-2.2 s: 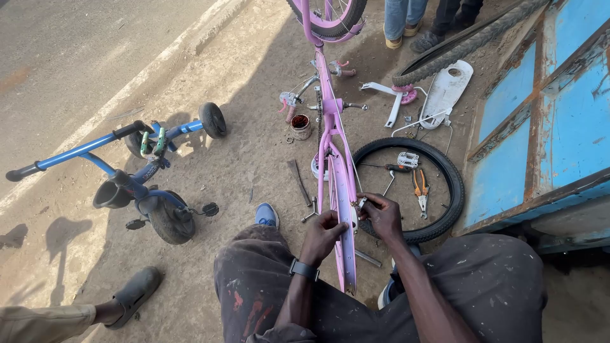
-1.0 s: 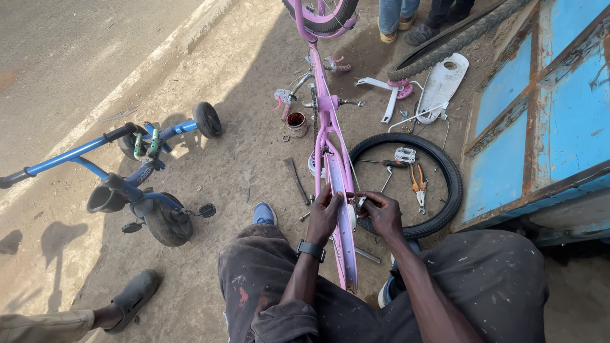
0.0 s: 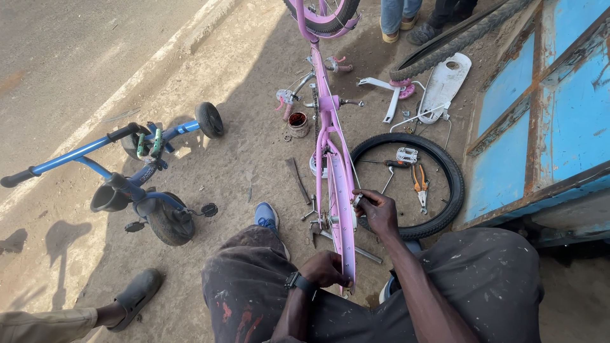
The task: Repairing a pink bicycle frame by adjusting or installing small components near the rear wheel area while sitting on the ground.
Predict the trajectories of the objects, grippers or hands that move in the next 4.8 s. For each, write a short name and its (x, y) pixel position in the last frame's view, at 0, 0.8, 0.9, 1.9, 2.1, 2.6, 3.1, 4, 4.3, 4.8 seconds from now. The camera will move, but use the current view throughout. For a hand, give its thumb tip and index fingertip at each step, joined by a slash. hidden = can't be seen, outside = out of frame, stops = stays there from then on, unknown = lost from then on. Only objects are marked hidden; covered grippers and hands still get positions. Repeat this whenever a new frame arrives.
left hand: (347, 286)/(349, 276) (332, 222)/(340, 240) (329, 224)/(337, 245) (340, 235)/(337, 246) (332, 227)/(330, 232) (333, 215)/(331, 206) (331, 212)/(338, 209) (337, 226)/(339, 228) (339, 232)/(340, 233) (334, 232)/(328, 226)

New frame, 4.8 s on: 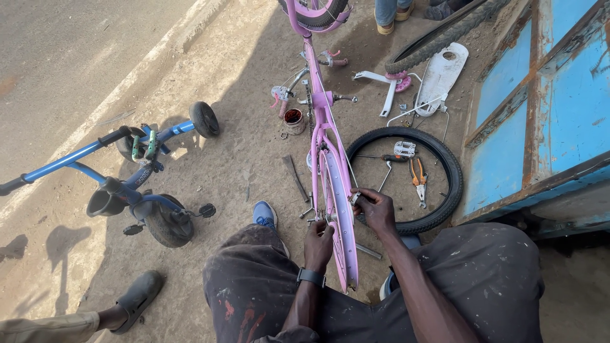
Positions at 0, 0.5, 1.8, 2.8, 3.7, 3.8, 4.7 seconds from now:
left hand: (332, 228)/(326, 223) (336, 228)/(331, 225) (343, 218)/(336, 206) (340, 225)/(326, 195) (343, 226)/(331, 202) (344, 223)/(330, 200) (339, 208)/(329, 190)
right hand: (356, 197)/(353, 190) (356, 197)/(353, 190) (351, 198)/(350, 192) (352, 199)/(356, 195) (348, 194)/(351, 188) (349, 192)/(351, 186) (342, 185)/(337, 177)

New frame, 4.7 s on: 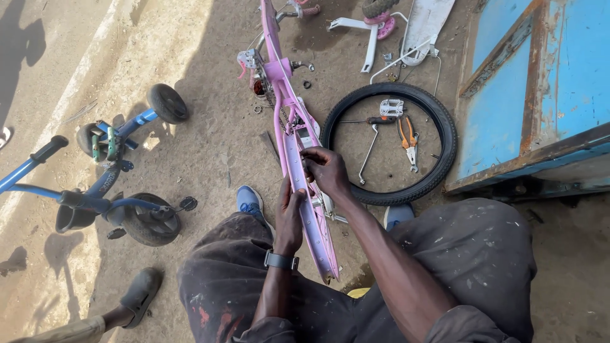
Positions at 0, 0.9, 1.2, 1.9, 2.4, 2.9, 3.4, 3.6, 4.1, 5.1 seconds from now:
pink wheel rim without tire: (309, 208) (304, 199) (304, 186) (305, 189) (308, 191) stops
right hand: (305, 163)/(298, 155) (309, 163)/(299, 150) (308, 162)/(300, 149) (301, 166)/(296, 159) (304, 172)/(300, 153) (309, 168)/(304, 155) (303, 172)/(299, 155) (296, 173)/(285, 164) (302, 172)/(293, 167) (307, 173)/(298, 162)

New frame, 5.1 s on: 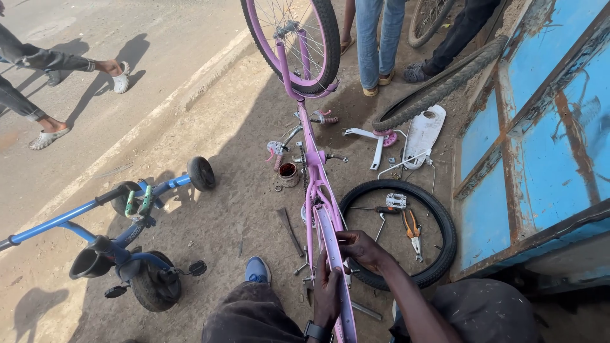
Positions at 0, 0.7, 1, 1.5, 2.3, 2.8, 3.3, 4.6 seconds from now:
left hand: (336, 272)/(327, 246) (334, 269)/(319, 253) (334, 274)/(318, 252) (337, 283)/(324, 250) (332, 274)/(318, 252) (335, 275)/(323, 248) (331, 269)/(317, 245) (320, 269)/(319, 257)
right hand: (335, 250)/(326, 240) (326, 249)/(330, 248) (320, 254)/(322, 242) (331, 254)/(322, 248) (329, 249)/(337, 254) (334, 247)/(335, 250) (335, 251)/(328, 245) (321, 255)/(321, 238)

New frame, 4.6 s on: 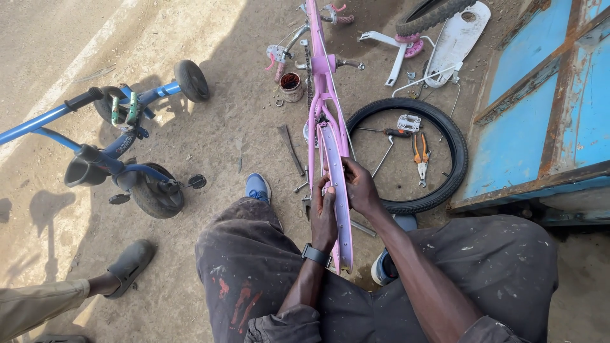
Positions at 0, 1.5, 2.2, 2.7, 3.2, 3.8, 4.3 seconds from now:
left hand: (325, 190)/(325, 177) (334, 189)/(335, 178) (333, 177)/(329, 172) (330, 183)/(326, 179) (332, 185)/(322, 174) (333, 183)/(332, 181) (331, 181)/(333, 186)
right hand: (327, 177)/(329, 158) (338, 175)/(334, 171) (342, 178)/(329, 169) (334, 183)/(324, 175) (336, 187)/(328, 182) (338, 181)/(334, 169) (336, 191)/(327, 178)

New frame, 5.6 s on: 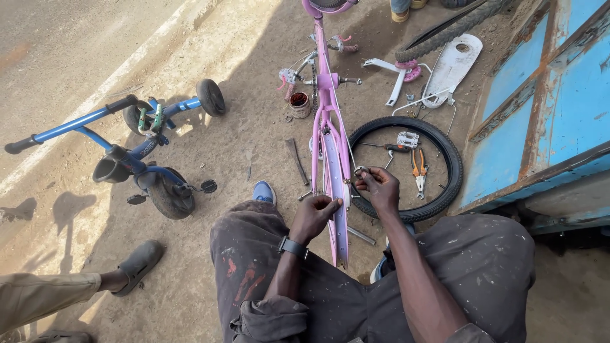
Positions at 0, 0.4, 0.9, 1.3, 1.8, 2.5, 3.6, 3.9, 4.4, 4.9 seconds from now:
pink wheel rim without tire: (338, 199) (338, 195) (338, 194) (340, 193) (340, 196) (339, 194) (339, 197) (340, 196) (336, 195) (337, 186)
left hand: (342, 202)/(338, 210) (344, 207)/(333, 204) (340, 201)/(332, 181) (344, 207)/(329, 176) (345, 204)/(339, 194) (341, 198)/(331, 180) (337, 200)/(333, 185) (339, 196)/(334, 181) (336, 191)/(334, 176) (335, 191)/(334, 170)
right hand: (365, 174)/(364, 170) (360, 174)/(360, 170) (357, 175)/(356, 169) (352, 175)/(349, 168) (352, 175)/(344, 166) (344, 174)/(335, 170) (345, 183)/(336, 172) (346, 183)/(336, 175) (346, 182)/(341, 172) (352, 183)/(345, 161)

